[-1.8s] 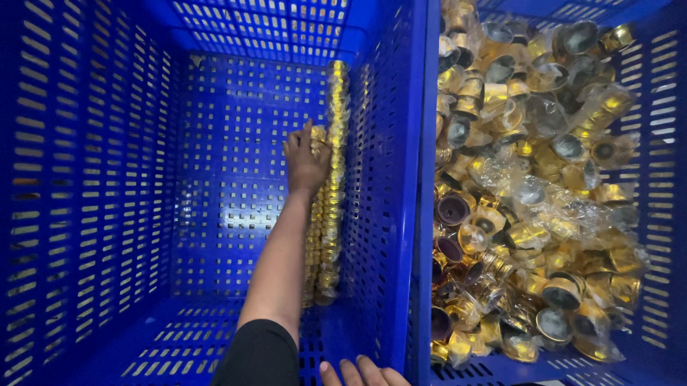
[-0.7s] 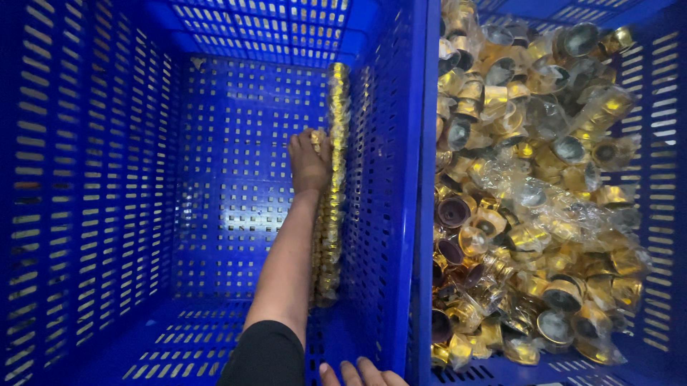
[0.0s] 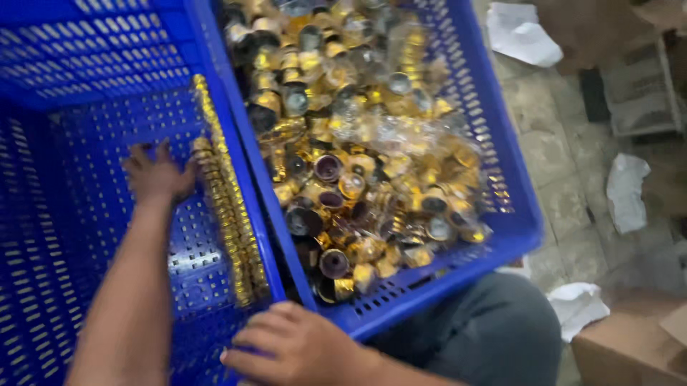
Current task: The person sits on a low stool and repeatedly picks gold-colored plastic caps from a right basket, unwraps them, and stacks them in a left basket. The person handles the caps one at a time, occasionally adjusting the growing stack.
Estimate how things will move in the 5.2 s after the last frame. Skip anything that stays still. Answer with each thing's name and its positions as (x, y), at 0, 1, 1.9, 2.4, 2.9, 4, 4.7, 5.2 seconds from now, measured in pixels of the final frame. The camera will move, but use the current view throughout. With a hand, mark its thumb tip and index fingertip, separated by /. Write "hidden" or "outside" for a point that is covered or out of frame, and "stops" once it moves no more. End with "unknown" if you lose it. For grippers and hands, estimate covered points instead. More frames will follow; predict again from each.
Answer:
gold plastic cap: hidden (434, 149) (242, 342) (258, 322) (279, 331) (302, 350) (311, 350) (297, 351)
gold plastic cap: hidden hidden hidden (407, 202) (324, 296) (304, 325) (307, 333) (294, 332)
right hand: (244, 369)/(231, 350) (433, 159)/(433, 152) (410, 189)/(415, 173) (403, 205)/(417, 205) (330, 321)/(337, 313) (316, 340)/(298, 291) (306, 341)/(295, 318) (300, 346)/(293, 323)

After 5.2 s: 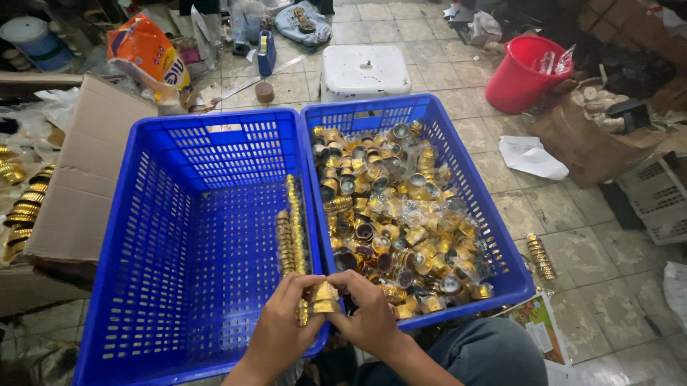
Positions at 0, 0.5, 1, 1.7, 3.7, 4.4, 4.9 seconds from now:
gold plastic cap: (324, 305) (315, 309) (328, 307) (328, 299) (285, 214) stops
gold plastic cap: (324, 292) (316, 296) (326, 297) (325, 289) (284, 210) stops
left hand: (321, 310)/(326, 281) (310, 313)/(322, 289) (325, 296)/(320, 297) (322, 288)/(319, 288) (292, 213)/(288, 210) (289, 212)/(281, 206) (279, 222)/(273, 221)
right hand: (326, 301)/(324, 283) (319, 318)/(318, 289) (325, 311)/(325, 288) (326, 302)/(323, 278) unknown

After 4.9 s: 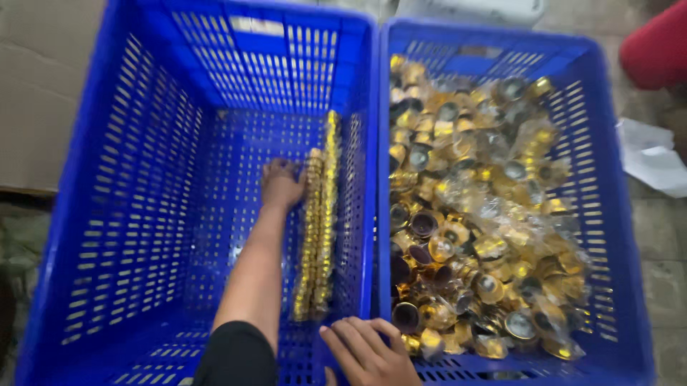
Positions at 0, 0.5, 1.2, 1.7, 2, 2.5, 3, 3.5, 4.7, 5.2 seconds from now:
gold plastic cap: hidden hidden hidden hidden (484, 286) outside (333, 355) (362, 321) (317, 370) (281, 344)
gold plastic cap: hidden hidden hidden hidden hidden hidden hidden (409, 317) (341, 373) (297, 344)
left hand: (306, 171)/(299, 166) (268, 260)/(268, 223) outside outside outside outside/(425, 352) (350, 347)/(364, 321) (341, 310)/(366, 278) (329, 340)/(333, 339) (282, 309)/(299, 304)
right hand: (328, 361)/(323, 330) (433, 304)/(446, 273) (453, 331)/(452, 299) (539, 310)/(530, 273) (494, 312)/(478, 263) outside/(410, 375) (507, 292)/(501, 281) (406, 346)/(404, 339) outside outside

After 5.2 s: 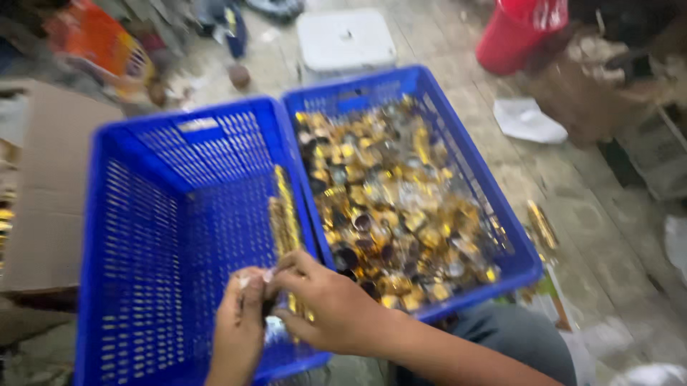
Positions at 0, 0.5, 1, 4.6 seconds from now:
gold plastic cap: (255, 292) (282, 317) (293, 299) (276, 196)
gold plastic cap: (265, 289) (286, 307) (288, 286) (275, 191)
left hand: (255, 280)/(269, 279) (296, 302)/(295, 301) (260, 293)/(273, 270) (282, 193)/(264, 201)
right hand: (282, 314)/(270, 295) (297, 310)/(268, 285) (296, 306)/(291, 282) (481, 222)/(482, 191)

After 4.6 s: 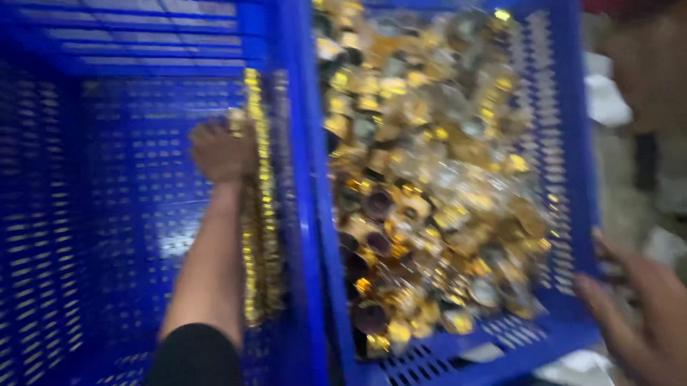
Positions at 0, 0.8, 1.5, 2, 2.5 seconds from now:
gold plastic cap: hidden (525, 239) outside (321, 366) (339, 371)
gold plastic cap: hidden hidden (492, 269) outside outside
left hand: (246, 121)/(215, 125) outside (278, 361)/(319, 340) (249, 357)/(333, 333) (308, 374)/(347, 322)
right hand: (579, 289)/(595, 239) (527, 254)/(526, 217) (491, 286)/(479, 287) outside outside

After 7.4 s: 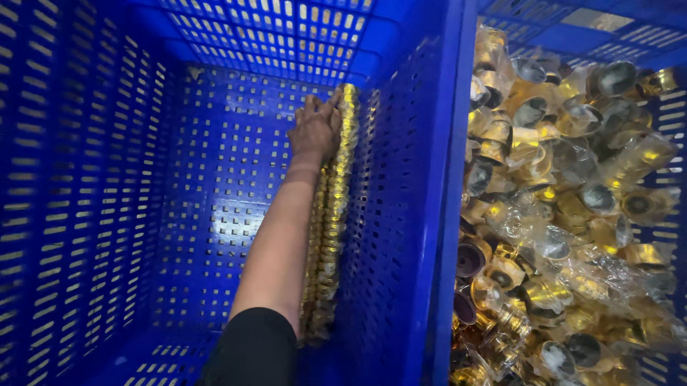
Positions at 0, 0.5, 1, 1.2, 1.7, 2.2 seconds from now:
left hand: (337, 111)/(340, 90) (331, 113)/(328, 95) (325, 125)/(320, 95) (328, 138)/(322, 114) outside/(473, 328) outside

